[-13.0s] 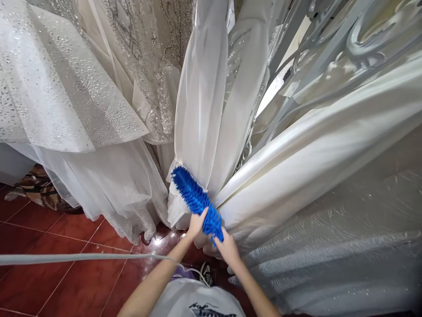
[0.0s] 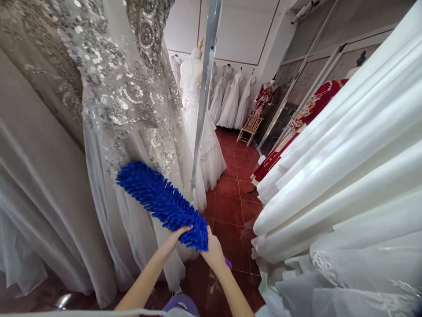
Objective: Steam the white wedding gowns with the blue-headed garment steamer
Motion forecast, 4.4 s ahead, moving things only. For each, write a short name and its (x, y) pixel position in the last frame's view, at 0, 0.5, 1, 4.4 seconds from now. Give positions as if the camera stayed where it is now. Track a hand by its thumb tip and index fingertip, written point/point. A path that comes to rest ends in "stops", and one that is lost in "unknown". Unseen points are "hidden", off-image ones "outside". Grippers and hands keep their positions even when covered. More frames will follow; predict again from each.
blue microfiber duster: (165, 205) (195, 173) (215, 151) hidden

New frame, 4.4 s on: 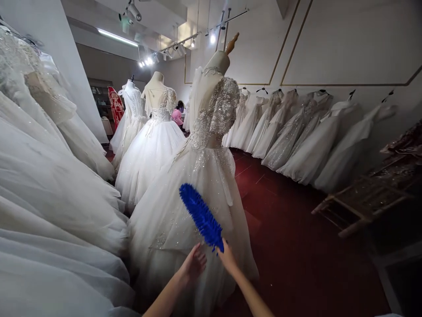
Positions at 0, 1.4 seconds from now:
left hand: (200, 244)/(204, 248) (213, 185)/(212, 185)

